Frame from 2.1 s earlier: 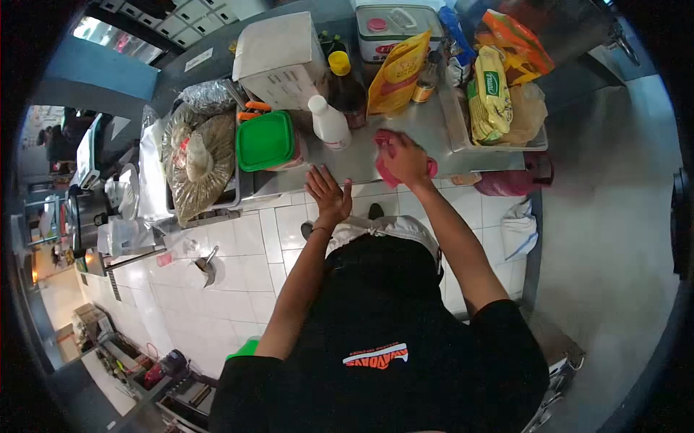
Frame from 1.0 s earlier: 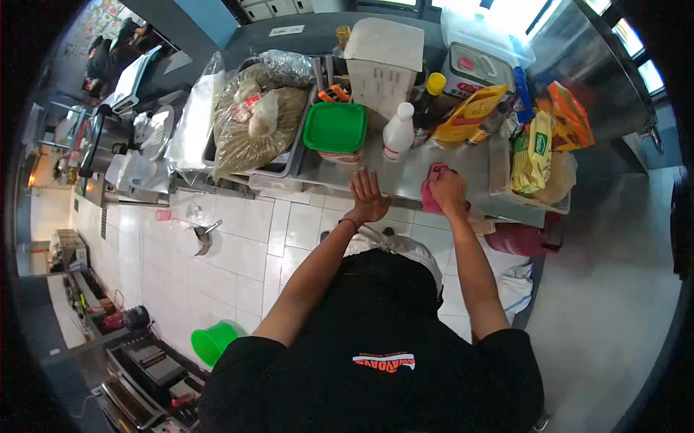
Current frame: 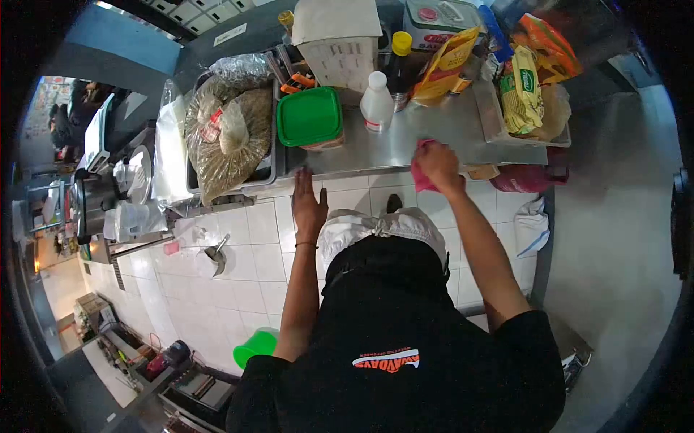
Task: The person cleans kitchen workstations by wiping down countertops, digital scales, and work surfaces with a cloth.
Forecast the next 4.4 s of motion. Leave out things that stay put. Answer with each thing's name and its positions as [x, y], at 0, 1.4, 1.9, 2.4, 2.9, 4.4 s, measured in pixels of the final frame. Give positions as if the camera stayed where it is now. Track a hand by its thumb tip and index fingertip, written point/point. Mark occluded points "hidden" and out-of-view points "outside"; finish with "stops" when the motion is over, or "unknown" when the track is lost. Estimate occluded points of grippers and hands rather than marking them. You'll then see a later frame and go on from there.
pink cleaning cloth: [428, 166] [453, 162] [506, 166] [527, 170] [527, 169] [331, 171]
left hand: [323, 189]/[308, 170] [358, 168]/[308, 165] [359, 167]/[307, 165] [361, 168]/[311, 164] [359, 168]/[310, 165] [318, 201]/[304, 191]
right hand: [423, 150]/[430, 155] [454, 151]/[457, 151] [514, 153]/[518, 155] [534, 152]/[536, 158] [534, 153]/[539, 159] [311, 180]/[309, 164]

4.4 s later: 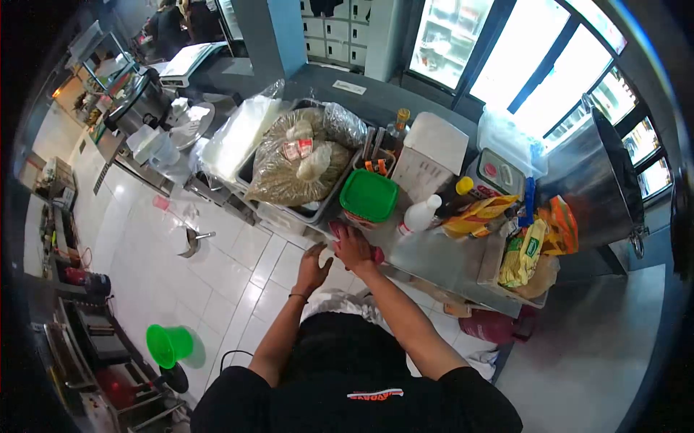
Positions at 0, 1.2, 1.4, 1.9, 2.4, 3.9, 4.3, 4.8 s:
pink cleaning cloth: [354, 244] [433, 274] [432, 273] [433, 273] [434, 271] [439, 276] [398, 267] [347, 246]
left hand: [331, 260]/[325, 245] [363, 249]/[336, 222] [365, 247]/[335, 223] [365, 247]/[335, 222] [366, 244]/[333, 223] [351, 244]/[333, 225] [355, 250]/[337, 229] [333, 255]/[332, 245]
right hand: [335, 241]/[341, 228] [440, 263]/[448, 262] [437, 263]/[446, 264] [439, 263]/[446, 263] [441, 264]/[448, 264] [443, 270]/[447, 268] [390, 258]/[395, 256] [338, 235]/[339, 229]

